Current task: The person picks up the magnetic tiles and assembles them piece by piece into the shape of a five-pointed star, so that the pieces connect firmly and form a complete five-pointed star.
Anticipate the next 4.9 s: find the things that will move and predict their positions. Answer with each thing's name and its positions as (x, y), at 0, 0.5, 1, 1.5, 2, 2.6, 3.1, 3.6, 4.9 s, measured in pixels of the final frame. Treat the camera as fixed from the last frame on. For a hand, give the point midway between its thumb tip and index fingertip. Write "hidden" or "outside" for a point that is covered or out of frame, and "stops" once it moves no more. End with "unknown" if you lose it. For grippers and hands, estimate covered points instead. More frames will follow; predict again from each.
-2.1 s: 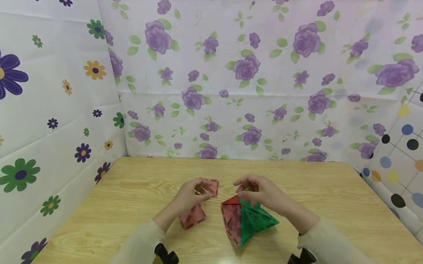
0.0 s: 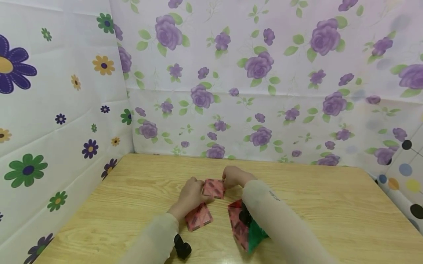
pink pair of triangular magnetic tiles: (213, 188) (214, 190) (213, 186) (215, 180) (219, 179) (227, 184) (233, 188) (235, 192) (236, 197)
left hand: (208, 191) (208, 188) (206, 182) (202, 172) (207, 172) (216, 176) (221, 181) (223, 184) (227, 188)
right hand: (223, 182) (222, 184) (221, 178) (221, 171) (226, 169) (234, 175) (239, 180) (239, 181) (237, 188)

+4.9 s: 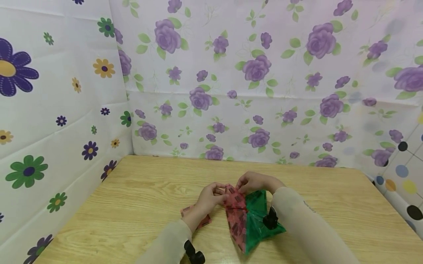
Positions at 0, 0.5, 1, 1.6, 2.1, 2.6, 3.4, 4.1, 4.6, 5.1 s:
left hand: (226, 189) (221, 184) (223, 180) (216, 183) (204, 194) (194, 207) (189, 216) (191, 215) (191, 214) (193, 210)
right hand: (235, 189) (235, 185) (232, 175) (225, 172) (212, 187) (200, 209) (202, 217) (204, 215) (204, 215) (208, 207)

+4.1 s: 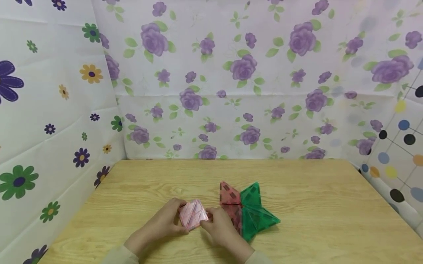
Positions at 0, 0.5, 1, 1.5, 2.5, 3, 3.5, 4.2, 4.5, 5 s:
pink pair of triangular magnetic tiles: (193, 215) (195, 214) (196, 210) (198, 207) (201, 208) (210, 214) (215, 218) (218, 217) (219, 216) (224, 216)
left hand: (187, 215) (188, 214) (189, 209) (190, 198) (193, 193) (204, 198) (209, 200) (215, 199) stops
right hand: (200, 214) (200, 213) (204, 205) (206, 204) (211, 207) (218, 217) (223, 216) (227, 214) (229, 212) (231, 209)

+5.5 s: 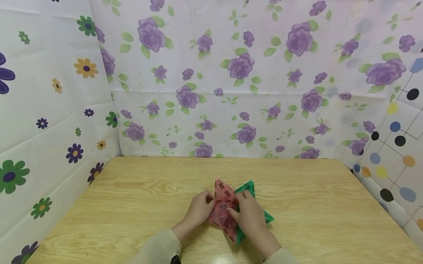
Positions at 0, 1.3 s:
left hand: (212, 199) (205, 190)

